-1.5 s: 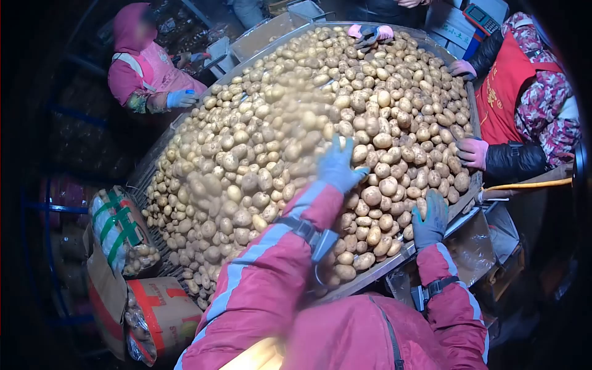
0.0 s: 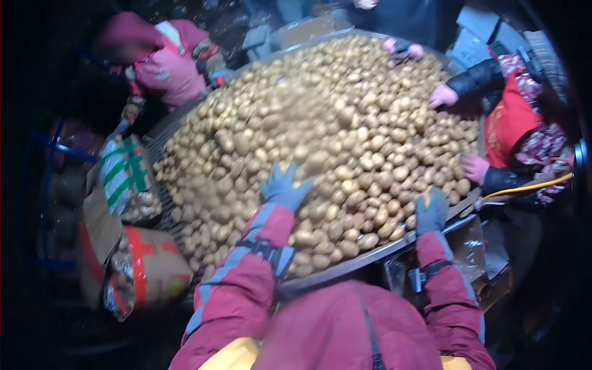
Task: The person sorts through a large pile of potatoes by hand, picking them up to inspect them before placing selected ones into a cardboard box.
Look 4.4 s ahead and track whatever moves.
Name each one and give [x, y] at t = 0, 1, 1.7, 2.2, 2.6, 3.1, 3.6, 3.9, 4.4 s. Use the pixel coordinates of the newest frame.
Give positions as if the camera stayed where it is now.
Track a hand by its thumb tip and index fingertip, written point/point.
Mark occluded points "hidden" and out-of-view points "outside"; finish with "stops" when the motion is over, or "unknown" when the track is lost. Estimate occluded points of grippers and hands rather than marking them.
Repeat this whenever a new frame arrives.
oblong tan potato: hidden hidden hidden hidden [255, 204] [277, 240] [306, 258] [307, 259] [306, 248]
large speckled potato: hidden hidden hidden hidden hidden hidden [221, 216] [225, 213] [246, 217]
left hand: [310, 187]/[291, 165] [262, 215]/[240, 201] [252, 238]/[246, 223] [245, 216]/[239, 202] [258, 206]/[254, 195] [268, 233]/[275, 223] [216, 224]/[211, 210] [229, 216]/[223, 200] [234, 205]/[253, 216]
right hand: [419, 201]/[434, 189] [414, 200]/[427, 186] [297, 244]/[299, 242] [307, 211]/[306, 200] [320, 226]/[316, 226] [294, 226]/[284, 232] [297, 245]/[289, 249] [300, 244]/[292, 245] [303, 220]/[288, 233]

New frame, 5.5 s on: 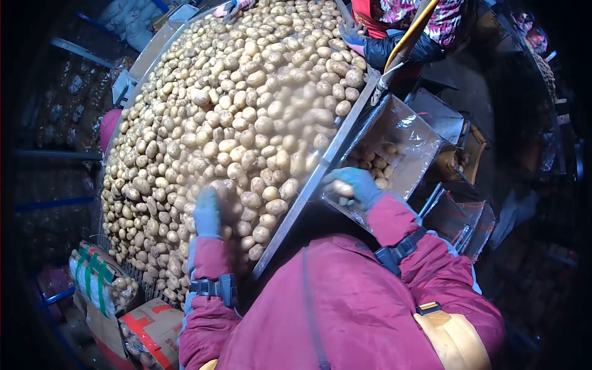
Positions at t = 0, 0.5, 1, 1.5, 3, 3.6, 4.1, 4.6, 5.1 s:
large speckled potato: [221, 192] [222, 191] [253, 217] [247, 221] [339, 191] [384, 186] [379, 185] [393, 195] [446, 192]
oblong potato with dark patch: hidden hidden hidden hidden [301, 207] [339, 209] [352, 210] [359, 214] [354, 202]
left hand: [210, 189]/[210, 185] [209, 186]/[220, 186] [221, 217]/[226, 210] [184, 236]/[176, 227] [311, 178]/[324, 187] [358, 192]/[362, 178] [375, 193]/[374, 187] [379, 179]/[378, 193] [373, 170]/[373, 192]
right hand: [336, 182]/[327, 180] [349, 154]/[343, 157] [237, 203]/[232, 212] [238, 223]/[225, 217] [343, 169]/[325, 176] [396, 176]/[377, 180] [399, 181]/[381, 179] [390, 199]/[383, 183] [457, 189]/[440, 188]

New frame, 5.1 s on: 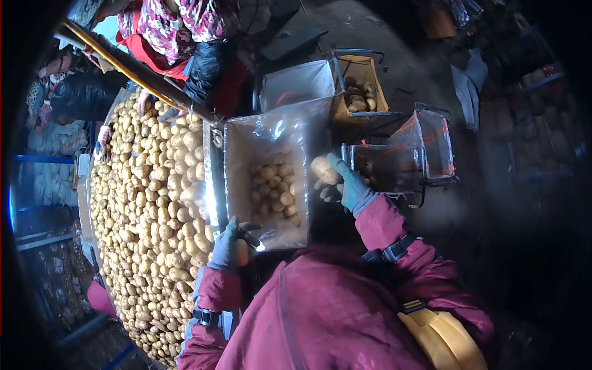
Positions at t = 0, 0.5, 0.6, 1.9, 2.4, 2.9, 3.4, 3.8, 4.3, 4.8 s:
large speckled potato: [325, 169] [352, 156] [356, 156] hidden hidden hidden hidden hidden hidden hidden
oblong potato with dark patch: [240, 252] [241, 248] [242, 248] [230, 252] [207, 288] [202, 288] [203, 290] [200, 284] hidden hidden
round pale potato: hidden hidden hidden hidden hidden hidden hidden hidden [147, 279] [185, 275]
left hand: [234, 216]/[257, 227] [232, 214]/[253, 221] [233, 214]/[254, 221] [212, 234]/[227, 226] [184, 307]/[188, 300] [175, 282]/[164, 277] [166, 300]/[156, 290] [147, 299]/[140, 294] [146, 282]/[144, 272] [183, 281]/[183, 266]
right hand: [332, 157]/[319, 168] [357, 156]/[346, 150] [365, 155]/[347, 153] [245, 232]/[242, 231] [200, 293]/[203, 293] [186, 281]/[194, 288] [187, 287]/[189, 288] [184, 277]/[188, 280] [161, 280]/[165, 278] [182, 276]/[185, 280]

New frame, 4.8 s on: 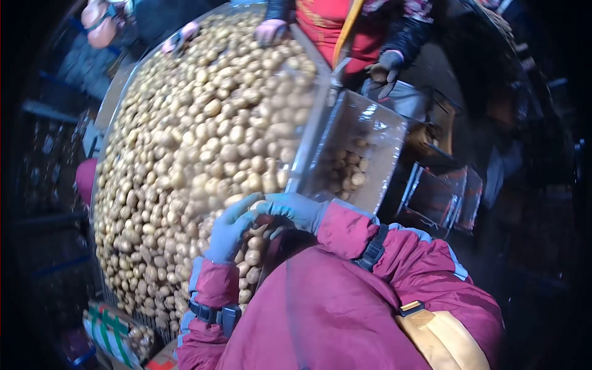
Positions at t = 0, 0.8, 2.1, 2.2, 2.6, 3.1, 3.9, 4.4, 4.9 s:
round pale potato: [259, 207] [435, 187] hidden hidden hidden hidden hidden hidden hidden
smooth yellow potato: hidden hidden hidden hidden hidden hidden [140, 178] [187, 202] [262, 211]
left hand: [256, 212]/[257, 197] [315, 186]/[317, 179] [190, 250]/[171, 251] [192, 251]/[172, 249] [164, 250]/[151, 244] [132, 227]/[123, 229] [147, 179]/[134, 175] [174, 191]/[191, 190] [243, 199]/[257, 222]
right hand: [259, 206]/[252, 213] [444, 181]/[433, 180] [235, 196]/[233, 205] [227, 202]/[227, 210] [210, 224]/[212, 231] [221, 219]/[222, 228] [225, 217]/[226, 223] [216, 218]/[214, 198] [269, 213]/[263, 208]

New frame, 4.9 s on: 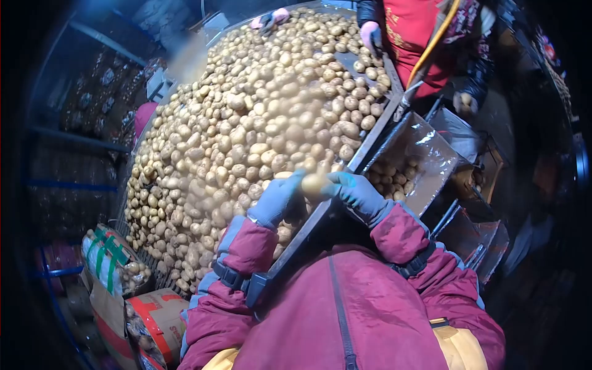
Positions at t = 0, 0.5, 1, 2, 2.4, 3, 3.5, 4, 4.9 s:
smooth yellow potato: [314, 186] [386, 182] [452, 200] hidden hidden hidden hidden hidden hidden
small brown potato: hidden hidden hidden hidden hidden hidden [290, 201] [319, 208] [411, 200]
pale oval potato: hidden hidden hidden hidden hidden [222, 146] [228, 150] [303, 192] [405, 182]
left hand: [302, 170]/[306, 196] [379, 177]/[378, 168] [376, 187]/[379, 180] [200, 183]/[191, 177] [216, 198]/[212, 187] [223, 149]/[224, 140] [221, 147]/[227, 138] [290, 185]/[298, 175] [256, 202]/[266, 196]
right hand: [322, 187]/[316, 184] [387, 195]/[375, 183] [454, 197]/[442, 197] [296, 190]/[288, 198] [254, 184]/[249, 189] [272, 171]/[267, 182] [279, 189]/[272, 194] [305, 178]/[290, 189] [405, 179]/[402, 178]

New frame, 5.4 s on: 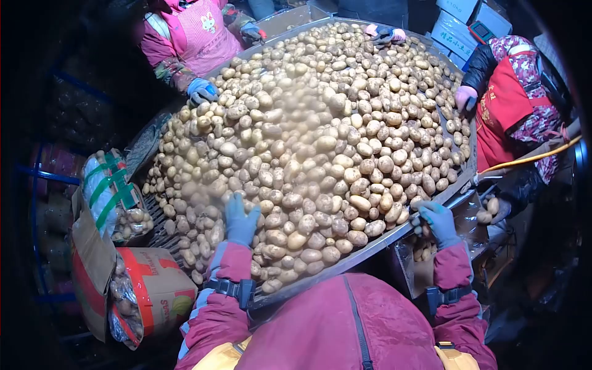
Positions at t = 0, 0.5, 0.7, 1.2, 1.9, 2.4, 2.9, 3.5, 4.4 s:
round tan potato: hidden hidden [330, 101] [354, 143] [438, 241] [477, 318] hidden hidden hidden
left hand: [256, 209]/[239, 194] [271, 209]/[254, 190] [271, 208]/[254, 190] [272, 208]/[255, 187] [264, 201]/[252, 185] [261, 194]/[245, 182] [259, 197]/[245, 188] [302, 194]/[282, 177] [239, 192]/[234, 177]
right hand: [421, 208]/[416, 205] [330, 103]/[333, 91] [325, 110]/[329, 98] [360, 121]/[338, 128] [443, 239]/[434, 221] [482, 316]/[489, 309] [483, 267]/[481, 259] [352, 217]/[343, 218] [310, 209]/[303, 210]

